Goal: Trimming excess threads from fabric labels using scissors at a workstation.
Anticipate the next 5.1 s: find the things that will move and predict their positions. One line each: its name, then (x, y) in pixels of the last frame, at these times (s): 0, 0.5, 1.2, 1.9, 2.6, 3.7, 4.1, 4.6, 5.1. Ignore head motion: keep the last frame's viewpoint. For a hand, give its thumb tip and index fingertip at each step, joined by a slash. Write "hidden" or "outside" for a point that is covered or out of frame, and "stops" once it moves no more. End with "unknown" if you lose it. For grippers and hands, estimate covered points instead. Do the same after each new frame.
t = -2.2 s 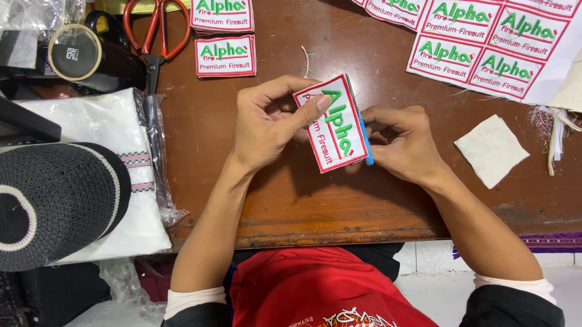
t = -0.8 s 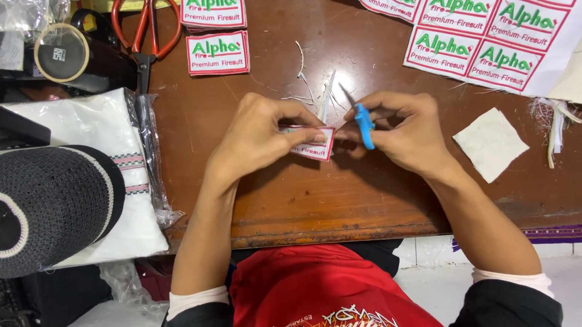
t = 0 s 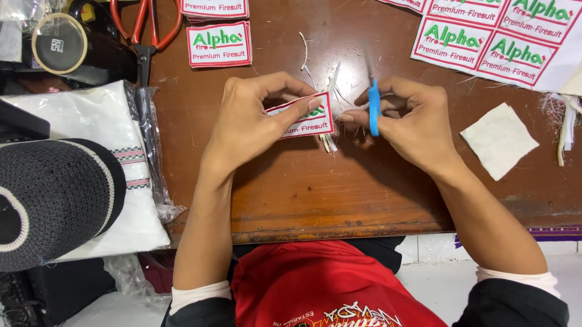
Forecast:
embroidered Alpha fabric label: (300, 117) (323, 114) (329, 105) (323, 79) (308, 84) (320, 73) (317, 72) (342, 92) (336, 98)
small blue-handled scissors: (373, 94) (386, 88) (398, 84) (400, 85) (356, 130) (362, 112) (353, 125) (409, 76) (384, 98)
left hand: (314, 101)/(317, 93) (309, 99)/(323, 70) (310, 106)/(324, 109) (325, 97)/(316, 67) (319, 91)/(316, 66) (328, 87)/(316, 63) (325, 84)/(309, 52) (351, 103)/(346, 75) (344, 95)/(341, 92)
right hand: (340, 117)/(354, 104) (352, 113)/(367, 95) (355, 112)/(366, 97) (358, 114)/(373, 96) (349, 166)/(338, 155) (350, 144)/(340, 138) (341, 168)/(336, 144) (365, 93)/(383, 81) (354, 109)/(369, 90)

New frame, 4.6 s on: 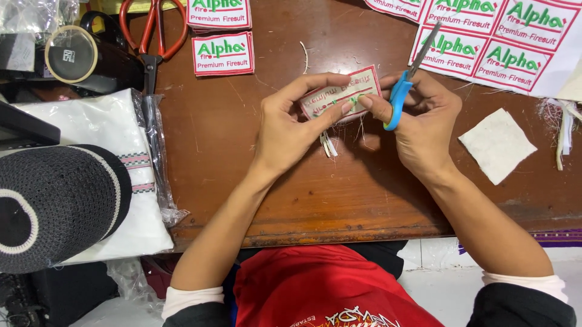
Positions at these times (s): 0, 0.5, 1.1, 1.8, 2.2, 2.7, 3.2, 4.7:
embroidered Alpha fabric label: (341, 97) (335, 103) (363, 92) (341, 56) (346, 57) (343, 56) (390, 60) (342, 94)
small blue-handled scissors: (406, 82) (382, 103) (422, 71) (357, 125) (363, 113) (381, 121) (444, 58) (355, 119)
left hand: (349, 107)/(344, 81) (343, 101)/(339, 97) (341, 109)/(339, 113) (314, 80)/(317, 86) (318, 81)/(321, 85) (316, 80)/(320, 85) (345, 115)/(343, 118) (331, 92)/(326, 69)
right hand: (363, 98)/(380, 86) (353, 114)/(367, 95) (378, 81)/(397, 74) (341, 162)/(350, 155) (350, 142)/(346, 142) (355, 160)/(357, 135) (402, 65)/(412, 81) (350, 150)/(339, 146)

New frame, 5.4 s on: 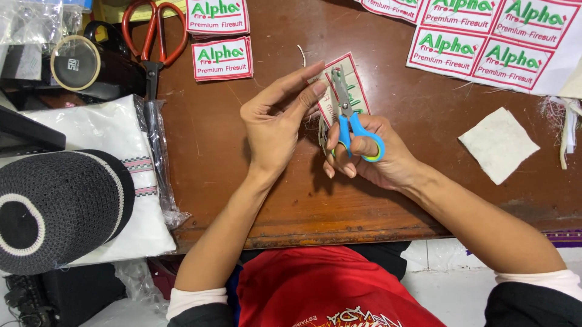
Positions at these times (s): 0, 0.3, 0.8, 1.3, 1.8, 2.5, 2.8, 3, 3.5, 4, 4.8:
embroidered Alpha fabric label: (341, 92) (342, 89) (341, 120) (347, 99) (344, 96) (338, 98) (347, 97) (349, 99) (334, 91) (341, 96) (338, 99)
small blue-handled scissors: (349, 120) (351, 123) (411, 80) (395, 106) (383, 122) (375, 132) (399, 112) (410, 89) (379, 125) (368, 125) (441, 68)
left hand: (323, 89)/(315, 66) (322, 90)/(314, 67) (338, 105)/(340, 82) (344, 106)/(338, 94) (339, 104)/(340, 98) (343, 106)/(342, 106) (335, 106)/(334, 100) (334, 110)/(334, 108) (316, 96)/(316, 91) (317, 100)/(318, 94) (312, 99)/(313, 91)
right hand: (352, 144)/(331, 148) (338, 157)/(334, 151) (362, 94)/(381, 84) (360, 102)/(377, 97) (355, 104)/(373, 98) (353, 108)/(367, 105) (365, 101)/(382, 97) (362, 95)/(382, 92) (365, 164)/(359, 148) (361, 158)/(355, 155) (387, 81)/(410, 80)

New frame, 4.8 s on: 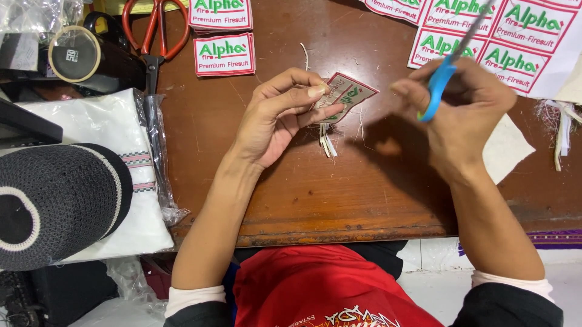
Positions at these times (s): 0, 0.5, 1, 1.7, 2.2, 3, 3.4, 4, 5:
embroidered Alpha fabric label: (344, 97) (375, 71) (360, 90) (327, 95) (323, 96) (321, 96) (323, 95) (325, 94) (350, 95)
small blue-handled scissors: (446, 69) (443, 57) (429, 65) (362, 128) (360, 128) (361, 129) (360, 128) (400, 90) (389, 118)
left hand: (318, 96)/(319, 89) (334, 101)/(333, 101) (346, 116)/(323, 81) (330, 89)/(328, 78) (319, 92)/(320, 81) (320, 92)/(320, 77) (320, 92)/(320, 79) (323, 89)/(301, 70) (352, 106)/(349, 103)
right hand: (392, 81)/(414, 80) (399, 65)/(424, 60) (383, 82)/(407, 71) (345, 169)/(352, 155) (344, 168)/(349, 157) (346, 168)/(355, 159) (347, 167)/(354, 161) (360, 109)/(373, 107) (363, 106)/(376, 100)

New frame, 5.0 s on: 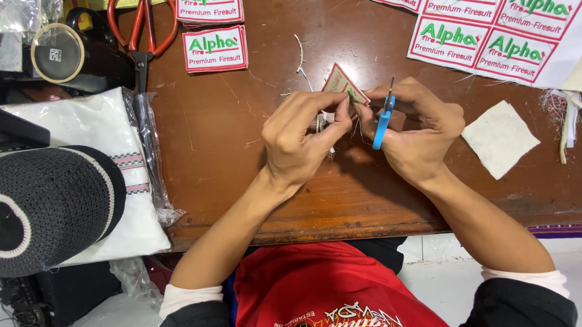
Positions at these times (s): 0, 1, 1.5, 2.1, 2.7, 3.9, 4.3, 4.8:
embroidered Alpha fabric label: (344, 89) (356, 87) (342, 110) (347, 100) (350, 107) (348, 107) (345, 99) (344, 93)
small blue-handled scissors: (386, 113) (422, 76) (404, 74) (408, 84) (410, 84) (413, 78) (412, 77) (397, 86)
left hand: (346, 101)/(343, 98) (343, 107)/(318, 73) (332, 88)/(329, 64) (338, 94)/(317, 57) (343, 104)/(341, 82) (340, 103)/(335, 70) (336, 97)/(320, 49) (338, 100)/(315, 51)
right hand: (358, 101)/(371, 93) (376, 84)/(398, 73) (360, 96)/(376, 86) (361, 100)/(382, 84) (362, 101)/(383, 87) (366, 95)/(380, 88) (365, 94)/(379, 88) (358, 102)/(376, 91)

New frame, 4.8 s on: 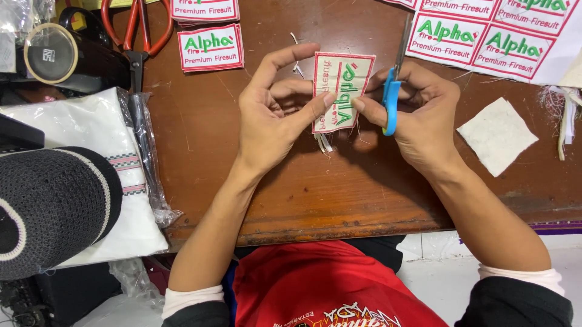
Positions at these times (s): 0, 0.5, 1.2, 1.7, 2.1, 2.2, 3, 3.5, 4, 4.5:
embroidered Alpha fabric label: (341, 92) (341, 92) (341, 90) (342, 88) (344, 87) (344, 87) (333, 99) (333, 106) (304, 81) (301, 82)
small blue-handled scissors: (394, 84) (392, 86) (402, 78) (402, 72) (413, 65) (412, 65) (400, 76) (398, 76) (395, 101) (353, 128)
left hand: (334, 99)/(312, 50) (334, 97)/(312, 52) (334, 98)/(312, 51) (336, 98)/(314, 53) (339, 98)/(318, 56) (339, 99)/(317, 56) (344, 108)/(339, 81) (341, 103)/(340, 98) (313, 85)/(303, 79) (309, 85)/(299, 81)
right hand: (355, 101)/(374, 89) (352, 103)/(372, 87) (361, 92)/(374, 86) (359, 97)/(372, 85) (369, 83)/(379, 84) (368, 86)/(381, 81) (356, 103)/(376, 86) (356, 102)/(370, 93) (364, 137)/(369, 113) (338, 167)/(336, 153)

